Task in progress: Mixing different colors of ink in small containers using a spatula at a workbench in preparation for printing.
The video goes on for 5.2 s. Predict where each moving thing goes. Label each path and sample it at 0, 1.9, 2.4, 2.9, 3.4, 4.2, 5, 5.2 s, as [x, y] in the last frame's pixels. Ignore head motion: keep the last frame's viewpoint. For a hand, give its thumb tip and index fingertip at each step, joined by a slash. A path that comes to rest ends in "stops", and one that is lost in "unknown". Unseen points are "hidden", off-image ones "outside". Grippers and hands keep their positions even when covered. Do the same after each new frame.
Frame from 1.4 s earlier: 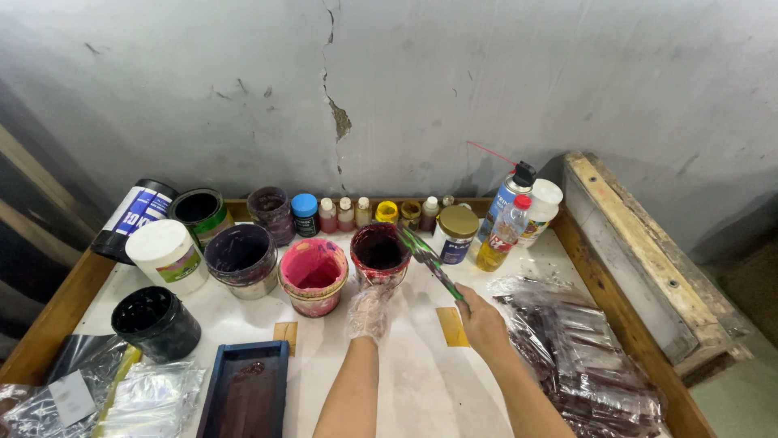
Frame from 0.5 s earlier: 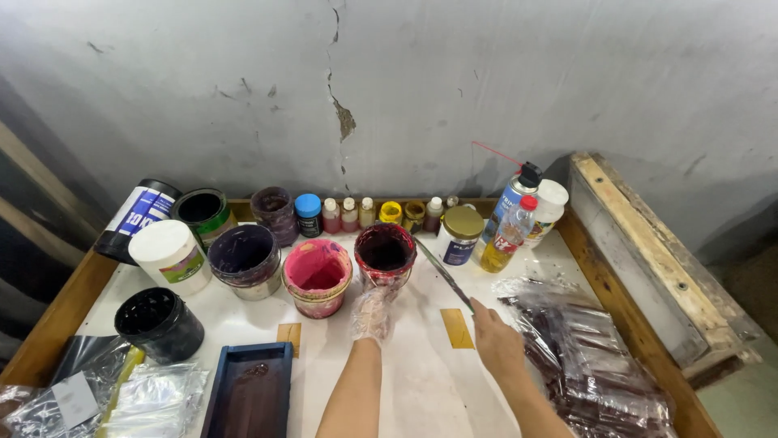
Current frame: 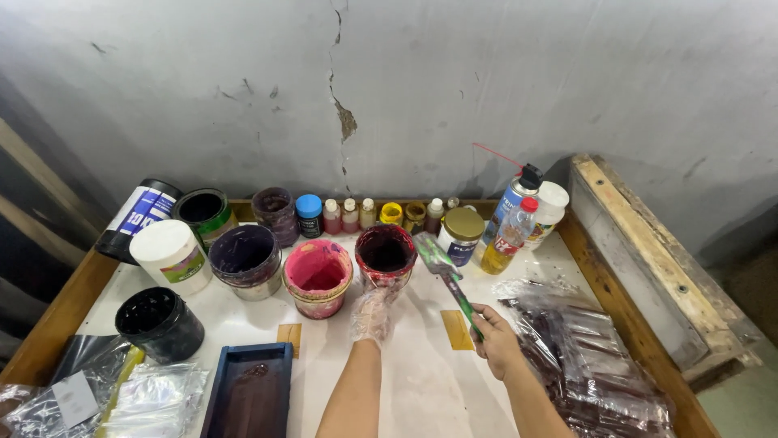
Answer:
green-handled metal spatula: [450, 280] [478, 278] [455, 281] [436, 305] [443, 312] [382, 327] [396, 334] [394, 326]
small bucket of pink ink: [319, 277] [319, 277] [319, 277] [319, 277] [320, 283] [359, 328] [362, 314] [362, 315]
red-stained bucket of dark ink: [385, 257] [374, 244] stops
left hand: [390, 289]/[381, 267] [398, 269]/[395, 275] [374, 312]/[371, 304] [267, 303]/[282, 293] [283, 290]/[292, 277] [337, 352]/[336, 340] [350, 352]/[346, 342] [350, 351]/[348, 342]
right hand: [475, 318]/[468, 309] [496, 323]/[497, 305] [475, 330]/[478, 315] [467, 353]/[468, 336] [478, 353]/[473, 346] [402, 343]/[403, 346] [417, 349]/[412, 345] [424, 348]/[418, 343]

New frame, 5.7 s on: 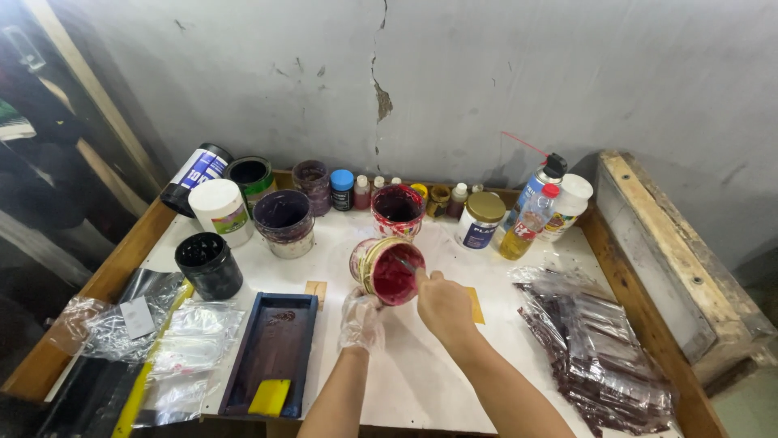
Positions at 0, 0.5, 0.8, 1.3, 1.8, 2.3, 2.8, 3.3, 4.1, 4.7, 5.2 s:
green-handled metal spatula: [411, 269] [399, 288] [423, 278] [403, 296] [414, 283] [414, 287] [417, 272] [407, 291] [419, 274] [423, 289] [405, 293]
left hand: [387, 298]/[383, 293] [383, 299]/[381, 291] [384, 301]/[381, 295] [377, 299]/[375, 293] [381, 304]/[384, 293] [373, 303]/[375, 298] [375, 302]/[378, 295] [368, 300]/[371, 294] [382, 299]/[383, 289] [388, 289]/[391, 294] [379, 291]/[379, 294]
right hand: [430, 292]/[425, 286] [421, 307]/[420, 315] [439, 290]/[432, 292] [427, 302]/[424, 310] [436, 292]/[435, 301] [434, 293]/[430, 295] [446, 285]/[442, 289] [433, 302]/[426, 299] [455, 278]/[454, 290] [449, 290]/[441, 297] [431, 297]/[427, 305]

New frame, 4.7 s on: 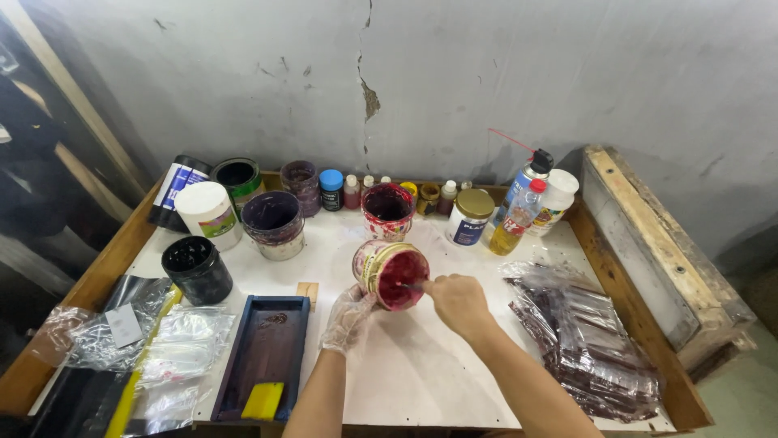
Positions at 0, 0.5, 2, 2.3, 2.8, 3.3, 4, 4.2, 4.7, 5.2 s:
green-handled metal spatula: [413, 286] [396, 291] [409, 272] [413, 264] [399, 288] [400, 281] [406, 276] [411, 263] [401, 283] [405, 274]
left hand: [379, 287]/[382, 292] [370, 290]/[370, 292] [364, 286]/[365, 291] [366, 284]/[367, 289] [364, 284]/[365, 289] stops
right hand: [440, 286]/[432, 294] [422, 294]/[418, 302] [435, 281]/[429, 285] [440, 275]/[432, 280] [425, 288]/[421, 299] [426, 283]/[423, 295] [424, 283]/[421, 289] [443, 271]/[434, 276] [425, 281]/[420, 292] [429, 273]/[427, 284]

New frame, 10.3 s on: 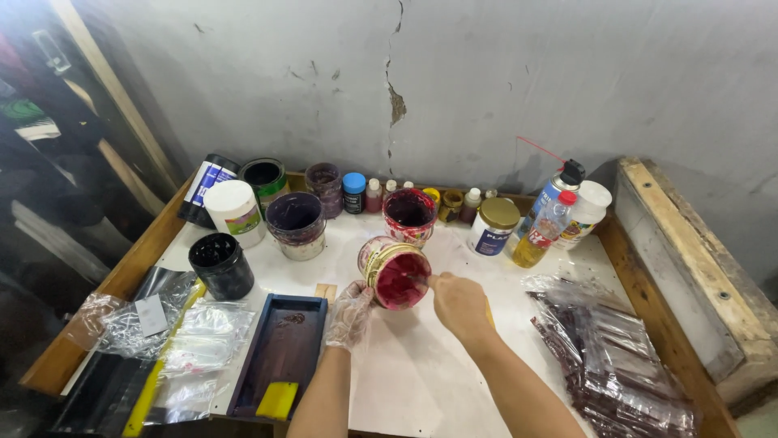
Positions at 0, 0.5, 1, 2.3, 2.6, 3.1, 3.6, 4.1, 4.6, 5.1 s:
green-handled metal spatula: [418, 280] [417, 275] [404, 290] [427, 269] [412, 292] [425, 273] [419, 292] [426, 281] [418, 299] [414, 286]
right hand: [443, 285]/[436, 295] [449, 283]/[440, 290] [435, 296]/[428, 304] [456, 285]/[445, 288] [438, 296]/[431, 304] [454, 283]/[447, 291] [439, 299]/[431, 301] [456, 290]/[449, 297] [445, 307]/[438, 312] [447, 298]/[439, 302]

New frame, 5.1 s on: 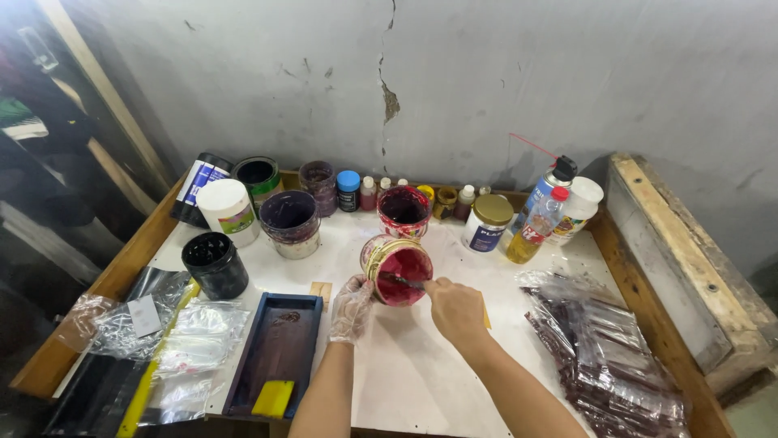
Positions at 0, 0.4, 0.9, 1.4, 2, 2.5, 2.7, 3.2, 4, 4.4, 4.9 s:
green-handled metal spatula: [407, 281] [425, 266] [416, 283] [427, 275] [413, 285] [412, 278] [414, 275] [405, 279] [411, 283] [412, 292] [403, 282]
right hand: [440, 293]/[432, 297] [452, 281]/[443, 284] [440, 300]/[434, 302] [451, 290]/[444, 298] [439, 301]/[431, 296] [450, 303]/[437, 296] [448, 298]/[436, 293] [432, 287]/[428, 296] stops

